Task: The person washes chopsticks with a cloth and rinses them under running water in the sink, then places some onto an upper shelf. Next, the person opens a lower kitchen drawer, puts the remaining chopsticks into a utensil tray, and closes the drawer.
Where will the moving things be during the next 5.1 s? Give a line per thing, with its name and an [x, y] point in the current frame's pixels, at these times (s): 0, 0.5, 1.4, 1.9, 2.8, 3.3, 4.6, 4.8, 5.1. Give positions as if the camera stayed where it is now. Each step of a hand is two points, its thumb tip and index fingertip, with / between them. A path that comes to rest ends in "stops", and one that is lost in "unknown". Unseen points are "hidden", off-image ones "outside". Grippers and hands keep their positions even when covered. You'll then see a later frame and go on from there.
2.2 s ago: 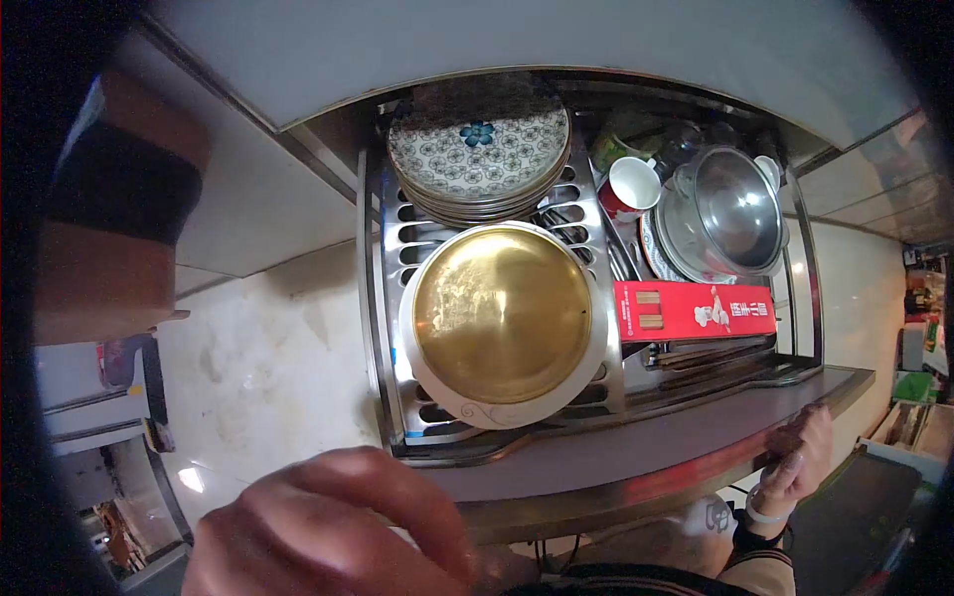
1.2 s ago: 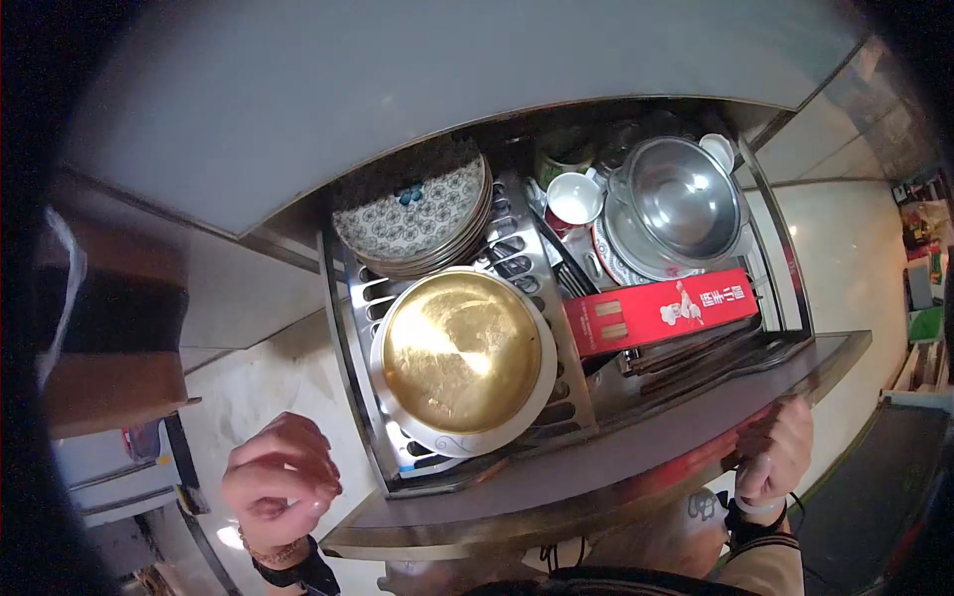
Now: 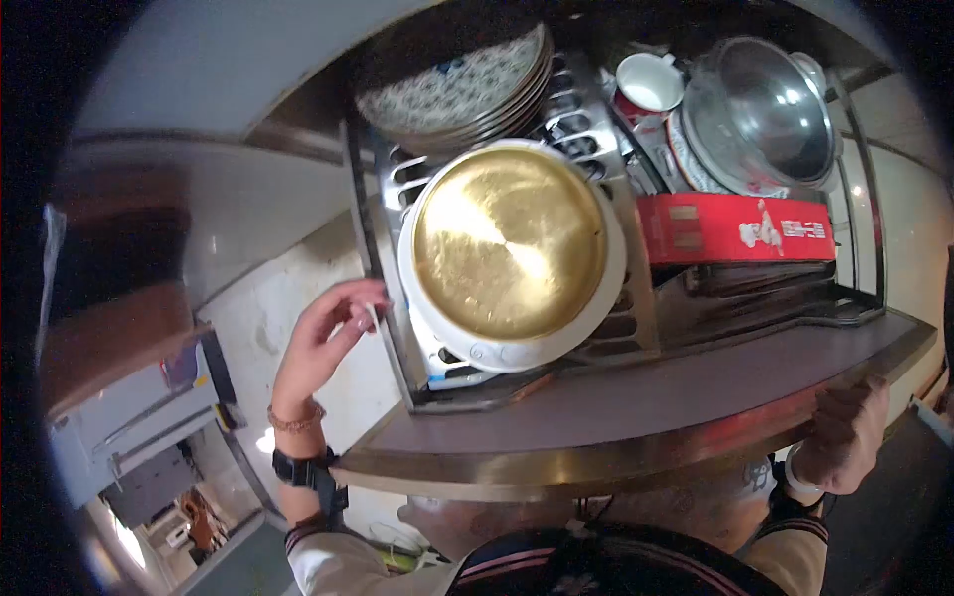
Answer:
gold plate stacked on white plate: [508, 246] [508, 246] [496, 256] [490, 259] [507, 254] stops
left hand: [366, 320]/[377, 286] [405, 336]/[399, 286] [403, 318]/[404, 309] [396, 315]/[391, 303] [367, 339]/[337, 289] [363, 528]/[351, 443] [417, 480]/[398, 421] [419, 465]/[405, 419] [421, 462]/[407, 415]
right hand: [827, 431]/[832, 416] [843, 444]/[847, 401] [845, 441]/[841, 406] [832, 433]/[834, 409] [840, 444]/[830, 423] [812, 315]/[793, 241] [689, 230]/[693, 231] [718, 219]/[724, 227] [735, 226]/[738, 218]

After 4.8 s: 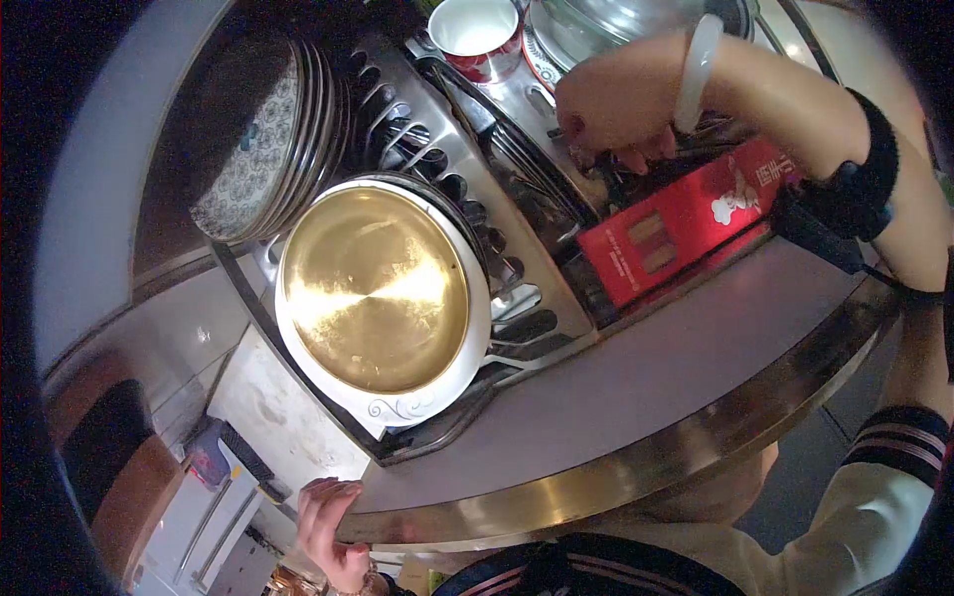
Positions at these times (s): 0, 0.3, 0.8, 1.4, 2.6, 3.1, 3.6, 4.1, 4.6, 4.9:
red chopstick box: [690, 221] [690, 221] [690, 221] [690, 221] [690, 221] [730, 283] [750, 294] stops
bundle of wooden chopsticks: [693, 149] hidden hidden hidden [710, 228] [718, 238] [737, 256] [734, 249] [725, 251] [726, 259]
left hand: [364, 541]/[351, 495] [364, 538]/[351, 491] [365, 550]/[349, 492] [406, 582]/[365, 547] outside/[380, 568] outside/[382, 568] outside/[384, 571] outside/[385, 575] outside/[378, 573] outside/[378, 574]
right hand: [609, 153]/[623, 156] [645, 146]/[646, 134] [635, 138]/[628, 129] [556, 145]/[519, 141] [737, 250]/[706, 220] [772, 270]/[746, 249] [800, 276]/[778, 252] [775, 244]/[740, 199] [744, 291]/[719, 228] [746, 286]/[733, 243]

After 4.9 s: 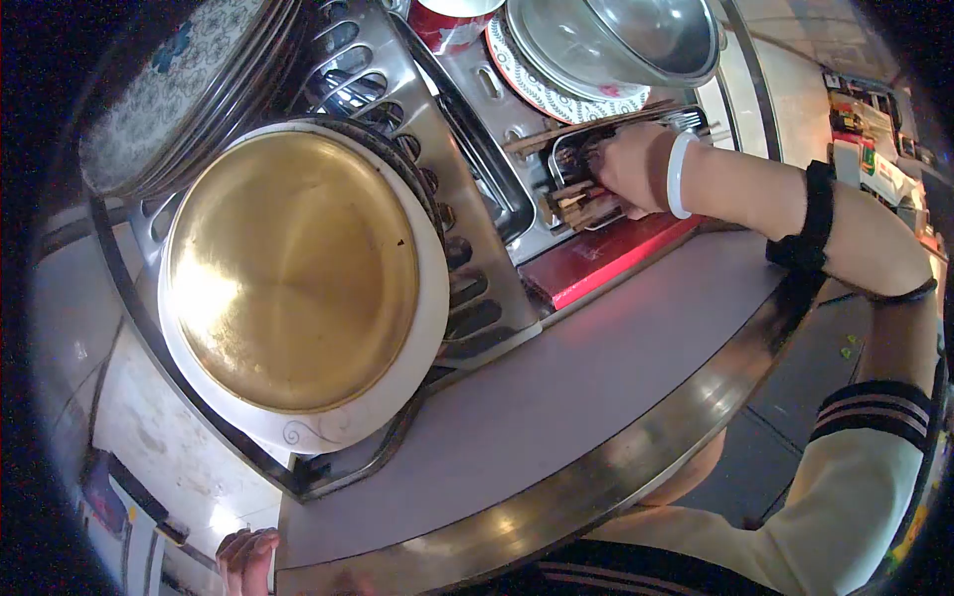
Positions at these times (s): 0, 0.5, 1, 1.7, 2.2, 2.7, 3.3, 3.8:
bundle of wooden chopsticks: [614, 185] [628, 182] [617, 190] [700, 153] [817, 204] [748, 187] [638, 244] [638, 244]
left hand: outside/[263, 544] outside/[274, 557] outside/[271, 553] outside/[293, 565] outside/[323, 589] outside/[321, 588] outside/[321, 590] outside/[330, 593]
right hand: [634, 207]/[621, 173] [658, 173]/[640, 148] [621, 219]/[585, 179] [726, 206]/[679, 176] [839, 185]/[831, 147] [747, 225]/[703, 174] [610, 198]/[580, 176] [563, 178]/[553, 168]

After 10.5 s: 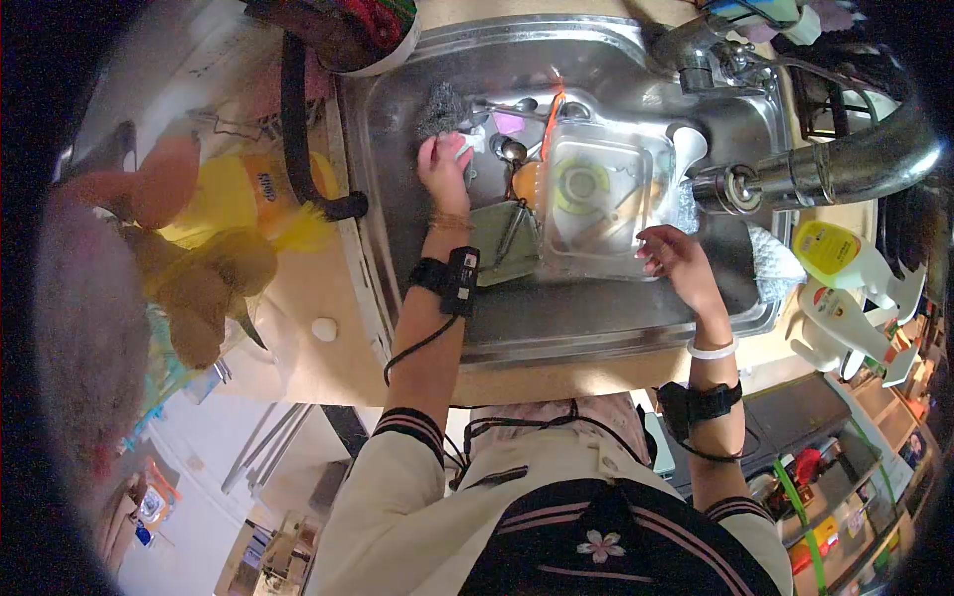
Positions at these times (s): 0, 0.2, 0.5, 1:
left hand: [444, 137]/[446, 135] [497, 162]/[494, 157] [525, 159]/[497, 146] [531, 150]/[510, 148]
right hand: [652, 239]/[642, 239] [646, 238]/[637, 238] [638, 258]/[630, 257] [633, 275]/[629, 271]

